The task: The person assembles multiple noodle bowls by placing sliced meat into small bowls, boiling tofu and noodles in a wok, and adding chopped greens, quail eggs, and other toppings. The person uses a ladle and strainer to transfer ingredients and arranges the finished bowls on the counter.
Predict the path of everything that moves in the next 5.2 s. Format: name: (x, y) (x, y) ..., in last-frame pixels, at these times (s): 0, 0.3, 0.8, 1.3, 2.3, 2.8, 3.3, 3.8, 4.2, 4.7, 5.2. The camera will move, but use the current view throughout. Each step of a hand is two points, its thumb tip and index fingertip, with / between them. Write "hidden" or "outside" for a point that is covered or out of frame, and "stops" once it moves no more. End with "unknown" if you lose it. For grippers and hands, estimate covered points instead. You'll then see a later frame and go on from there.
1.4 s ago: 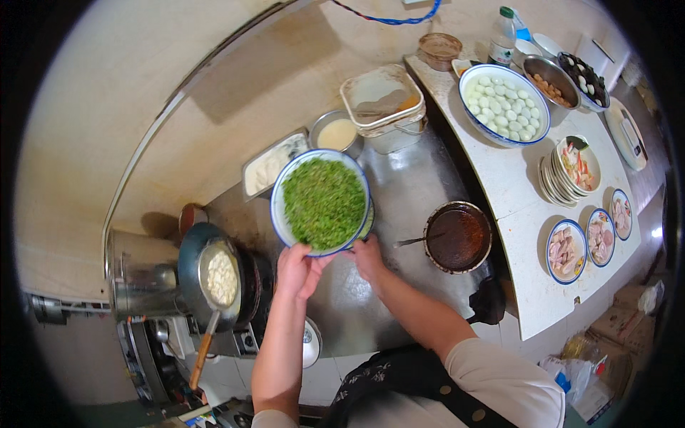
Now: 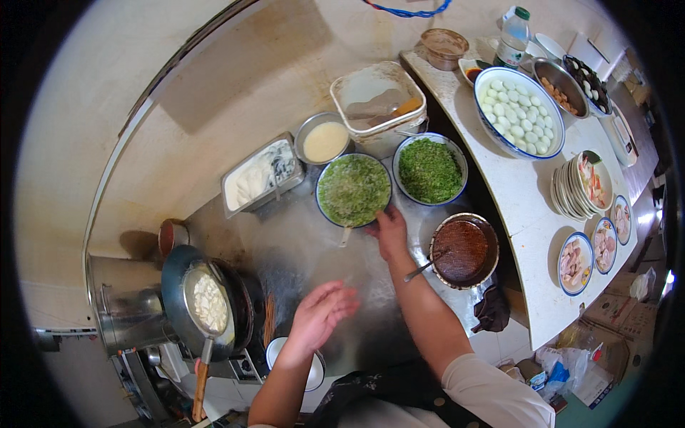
bowl of chopped scallions with spoon: (354, 190) (361, 182) (246, 211) stops
mesh strainer with wooden handle: (208, 302) (208, 302) (208, 302) (196, 295) (193, 297) (178, 286) (176, 288) (184, 287) (181, 282) (179, 283) (164, 275)
large white bowl with blue emblem: (296, 364) (296, 364) (296, 364) (274, 343) (259, 334) (248, 326) (242, 323) (231, 313) (223, 307) (218, 305) (218, 298)
portion of white tofu pieces: (210, 303) (210, 303) (210, 303) (198, 298) (192, 300) (176, 289) (175, 292) (180, 291) (177, 287) (174, 287) (160, 279)
left hand: (332, 294)/(340, 284) (292, 346)/(299, 336) (221, 393)/(225, 387) (176, 373)/(185, 364) (172, 370)/(178, 360) (167, 362)/(171, 352) (172, 358)/(173, 346) (166, 354)/(173, 344) (171, 345)/(177, 337) (168, 341)/(174, 335) (168, 337)/(168, 328)
right hand: (378, 210)/(379, 202) (387, 201)/(389, 199) (294, 327)/(297, 325) (276, 363)/(274, 354) (258, 361)/(260, 344) (248, 352)/(252, 335) (243, 347)/(248, 331) (234, 336)/(240, 320) (229, 329)/(234, 313) (226, 323)/(230, 309) (229, 315)/(231, 303)

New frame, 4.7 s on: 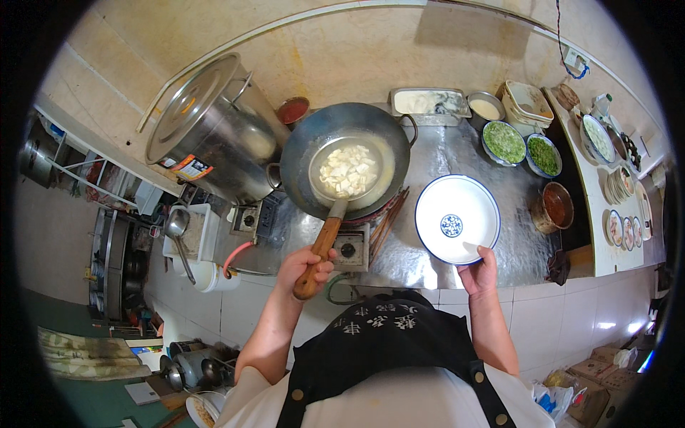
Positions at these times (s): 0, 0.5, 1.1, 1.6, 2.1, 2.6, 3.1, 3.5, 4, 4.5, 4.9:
mesh strainer with wooden handle: (347, 168) (311, 147) (352, 154) (326, 101) (348, 92) (302, 106) (331, 155) stops
large white bowl with blue emblem: (457, 219) (454, 209) (449, 185) (395, 141) (356, 125) (421, 142) (463, 222) (461, 216) stops
portion of white tofu pieces: (348, 170) (310, 148) (351, 153) (330, 97) (353, 131) (419, 145) (461, 225) (459, 218) stops
left hand: (315, 257)/(330, 247) (297, 248)/(300, 232) (304, 240)/(324, 230) (270, 256)/(284, 215) (281, 261)/(275, 218) (257, 231)/(272, 210) (280, 230)/(304, 230) (294, 236)/(310, 237) (402, 271)/(404, 269) (480, 251)/(478, 248) (473, 264)/(471, 260)
right hand: (479, 246)/(468, 229) (475, 236)/(465, 223) (471, 211)/(461, 202) (408, 153)/(414, 149) (372, 139)/(364, 133) (430, 172)/(434, 153) (462, 245)/(462, 237) (491, 250)/(493, 250) (586, 210)/(588, 206) (609, 132)/(604, 124) (589, 132)/(586, 122)

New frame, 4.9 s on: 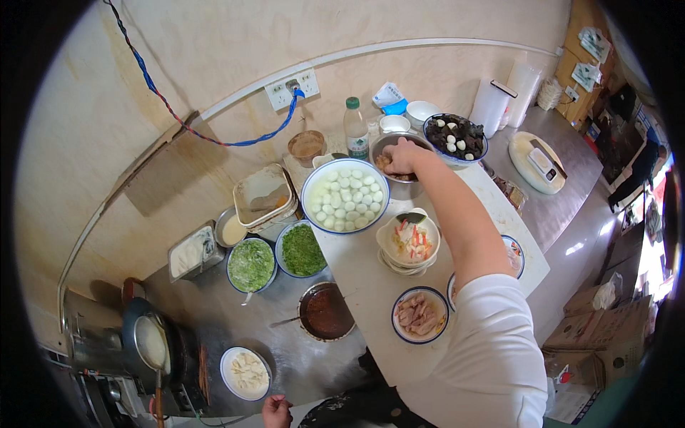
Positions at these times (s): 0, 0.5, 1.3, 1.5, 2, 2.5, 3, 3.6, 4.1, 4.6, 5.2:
handful of brown meatballs: hidden hidden (398, 164) (394, 163) (399, 154) (280, 217) (157, 358) (156, 347) (162, 344) hidden hidden
left hand: (282, 401)/(280, 398) (287, 396)/(285, 393) (293, 399)/(292, 394) (293, 400)/(292, 396) (295, 399)/(295, 395) (256, 355)/(240, 332) (150, 356)/(146, 343) (155, 351)/(152, 343) (151, 360)/(151, 356) (160, 368)/(162, 368) (278, 365)/(277, 363)
right hand: (387, 170)/(385, 153) (393, 178)/(389, 158) (398, 165)/(394, 158) (397, 166)/(391, 161) (397, 156)/(396, 150) (274, 215)/(268, 208) (149, 356)/(147, 354) (145, 337)/(150, 341) (154, 343)/(156, 336) (156, 358)/(156, 351) (344, 193)/(343, 187)

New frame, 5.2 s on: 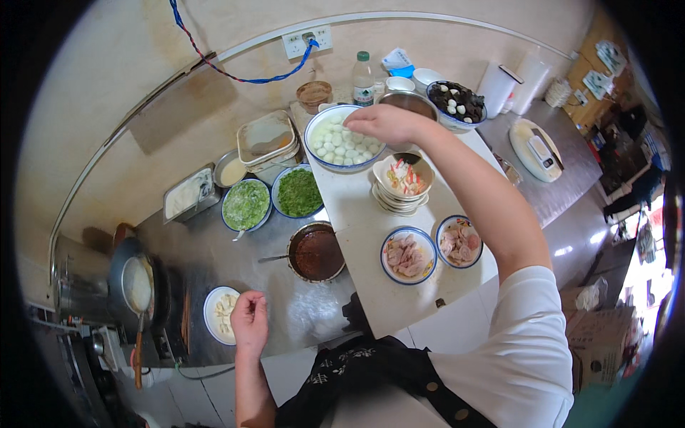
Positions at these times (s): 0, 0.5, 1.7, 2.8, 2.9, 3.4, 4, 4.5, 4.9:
peeled quail egg: hidden hidden hidden hidden hidden (356, 105) (399, 243) (399, 252) (399, 252)
left hand: (262, 300)/(261, 298) (274, 320)/(274, 318) (312, 252)/(310, 246) (322, 267)/(319, 262) (322, 267)/(320, 262) (321, 267)/(319, 262) (319, 274)/(316, 268) (312, 285)/(310, 279) (316, 282)/(315, 275)
right hand: (347, 127)/(347, 125) (372, 131)/(357, 126) (370, 153)/(356, 140) (366, 140)/(353, 137) (365, 135)/(351, 133) (359, 112)/(351, 102) (405, 253)/(395, 236) (417, 243)/(414, 218) (459, 211)/(457, 200)

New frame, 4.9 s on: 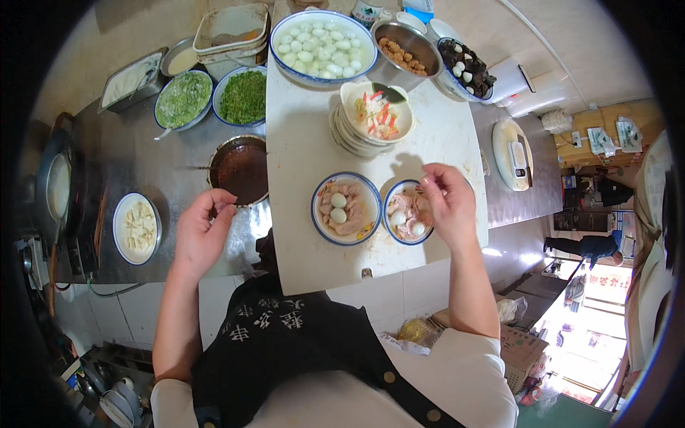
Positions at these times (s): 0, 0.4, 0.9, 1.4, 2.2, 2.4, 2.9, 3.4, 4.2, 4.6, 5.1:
small patterned bowl of sliced meat: (346, 209) (346, 209) (346, 209) (346, 209) (347, 208) (348, 208) (315, 218) (171, 249) (88, 272) (92, 264) (96, 256)
peeled quail egg: (338, 200) (338, 200) (338, 200) (338, 200) (338, 200) (339, 199) (303, 210) (161, 245) hidden hidden (87, 257)
peeled quail egg: (338, 215) (338, 215) (338, 215) (338, 215) (338, 215) (339, 215) (306, 227) (168, 261) (88, 280) (93, 274) (98, 266)
pair of peeled quail eggs: hidden hidden hidden (346, 44) (461, 197) (449, 195) (449, 195) hidden hidden hidden hidden
left hand: (229, 210)/(230, 201) (233, 204)/(232, 197) (223, 199)/(223, 194) (226, 199)/(225, 192) (311, 219)/(311, 201) (311, 213)/(310, 195) (276, 227)/(273, 213) (144, 255)/(131, 233) (82, 273)/(82, 263) (87, 270)/(86, 263) (79, 267)/(74, 263)
right hand: (426, 180)/(429, 166) (371, 47)/(359, 32) (355, 41)/(349, 36) (355, 51)/(346, 40) (454, 208)/(460, 191) (459, 207)/(466, 191) (354, 249)/(357, 236) (208, 248)/(214, 244) (111, 266)/(115, 261) (117, 258)/(121, 251) (123, 248)/(126, 243)

